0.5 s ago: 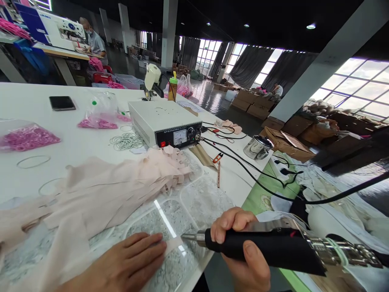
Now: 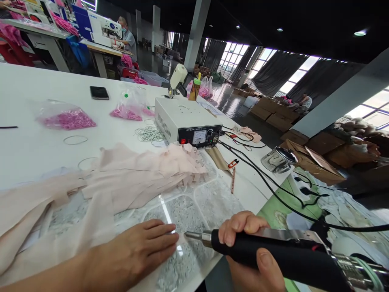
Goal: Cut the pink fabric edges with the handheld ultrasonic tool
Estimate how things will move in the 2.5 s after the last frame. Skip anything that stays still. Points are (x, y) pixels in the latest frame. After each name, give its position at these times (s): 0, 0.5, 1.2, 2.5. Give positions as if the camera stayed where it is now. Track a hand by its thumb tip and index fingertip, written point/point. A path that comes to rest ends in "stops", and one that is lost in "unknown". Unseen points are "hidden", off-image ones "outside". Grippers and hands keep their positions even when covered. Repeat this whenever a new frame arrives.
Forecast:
black handheld ultrasonic cutter: (277, 256) (276, 255) (279, 260) (306, 267)
left hand: (163, 254)/(181, 250) (166, 255)/(179, 252) (166, 253)/(181, 252) (136, 284)/(165, 270)
right hand: (268, 250)/(250, 236) (256, 245)/(243, 236) (264, 256)/(247, 243) (286, 261)/(266, 240)

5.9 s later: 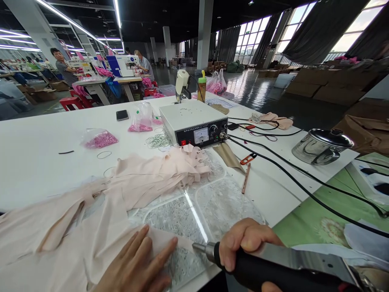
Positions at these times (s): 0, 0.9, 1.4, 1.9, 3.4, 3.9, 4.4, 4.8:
black handheld ultrasonic cutter: (283, 275) hidden hidden (233, 240) (206, 230) (194, 230) (188, 231) (188, 231)
pale pink fabric piece: (109, 247) (115, 247) (120, 257) (119, 258) hidden hidden hidden (108, 259)
left hand: (166, 274)/(176, 242) (177, 278)/(188, 244) (179, 280)/(189, 242) (184, 281)/(188, 243) unknown

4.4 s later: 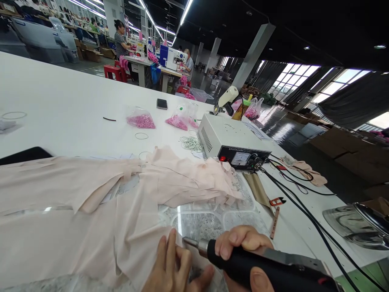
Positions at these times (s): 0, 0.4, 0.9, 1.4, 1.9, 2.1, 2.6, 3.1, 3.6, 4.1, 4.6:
black handheld ultrasonic cutter: (270, 271) (273, 271) (263, 264) (294, 279) outside outside outside outside outside outside outside
pale pink fabric piece: hidden (135, 244) (135, 243) (135, 242) (139, 241) (145, 252) (150, 257) (156, 249) (170, 244) (164, 243) (169, 242)
right hand: (260, 265)/(246, 254) (260, 266)/(248, 251) (248, 258)/(238, 242) (280, 270)/(260, 246) outside/(299, 279) outside/(301, 283) (310, 283)/(298, 265) (317, 280)/(307, 259) outside outside outside

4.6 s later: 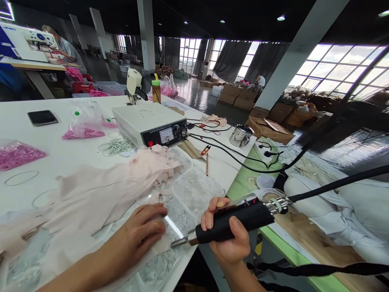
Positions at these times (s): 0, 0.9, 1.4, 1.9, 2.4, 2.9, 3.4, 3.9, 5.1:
black handheld ultrasonic cutter: (235, 222) (236, 223) (235, 224) (237, 226) (231, 228) (231, 229) (232, 234) (240, 230) (231, 221)
pale pink fabric piece: (122, 260) (119, 248) (117, 249) (118, 251) (118, 252) (117, 254) (121, 250) (142, 225) (140, 225)
left hand: (157, 230)/(162, 238) (153, 246)/(166, 252) (153, 247)/(167, 250) (151, 249)/(166, 251) (150, 248)/(166, 251) (150, 247)/(165, 253) (149, 248)/(166, 252) (143, 245)/(168, 245) (144, 246)/(166, 247)
right hand: (233, 219)/(221, 209) (232, 223)/(220, 212) (232, 225)/(219, 214) (233, 227)/(220, 215) (227, 230)/(214, 218) (224, 228)/(211, 220) (221, 238)/(210, 226) (223, 237)/(214, 221) (214, 226)/(206, 213)

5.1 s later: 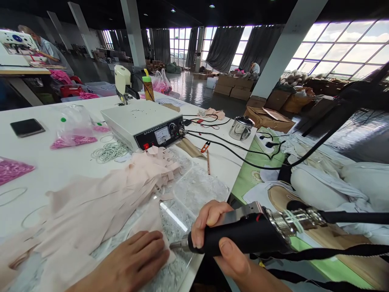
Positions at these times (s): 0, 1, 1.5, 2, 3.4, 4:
black handheld ultrasonic cutter: (242, 235) (232, 229) (226, 224) (255, 251) (249, 258) (231, 240)
pale pink fabric piece: (141, 239) (141, 238) (142, 236) (149, 256) (139, 269) (142, 275)
left hand: (147, 263)/(171, 259) (148, 264)/(171, 259) (151, 265)/(171, 261) (148, 288)/(172, 272) (148, 274)/(169, 266) (152, 277)/(169, 265)
right hand: (223, 242)/(212, 226) (218, 234)/(208, 220) (211, 230)/(203, 219) (245, 266)/(227, 246) (239, 270)/(217, 248) (219, 242)/(206, 228)

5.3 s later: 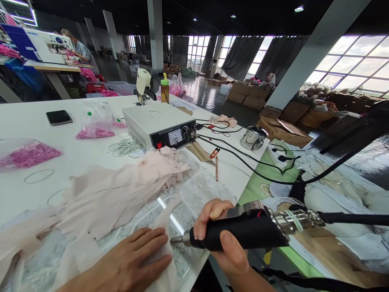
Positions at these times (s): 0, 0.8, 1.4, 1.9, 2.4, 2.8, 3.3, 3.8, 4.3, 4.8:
black handheld ultrasonic cutter: (241, 231) (250, 238) (259, 263) (253, 268) (256, 264) (247, 218) (249, 214) (240, 207) (237, 204) (235, 205)
pale pink fabric piece: (153, 258) (153, 256) (155, 262) (156, 267) (154, 273) (158, 274) (159, 264) (157, 266) (156, 266) (153, 276)
right hand: (226, 234)/(214, 219) (233, 243)/(220, 228) (244, 276)/(223, 251) (231, 274)/(210, 251) (241, 267)/(222, 246) (234, 214)/(226, 202) (233, 211)/(227, 200) (225, 204)/(221, 195) (222, 200)/(219, 192) (221, 200)/(216, 191)

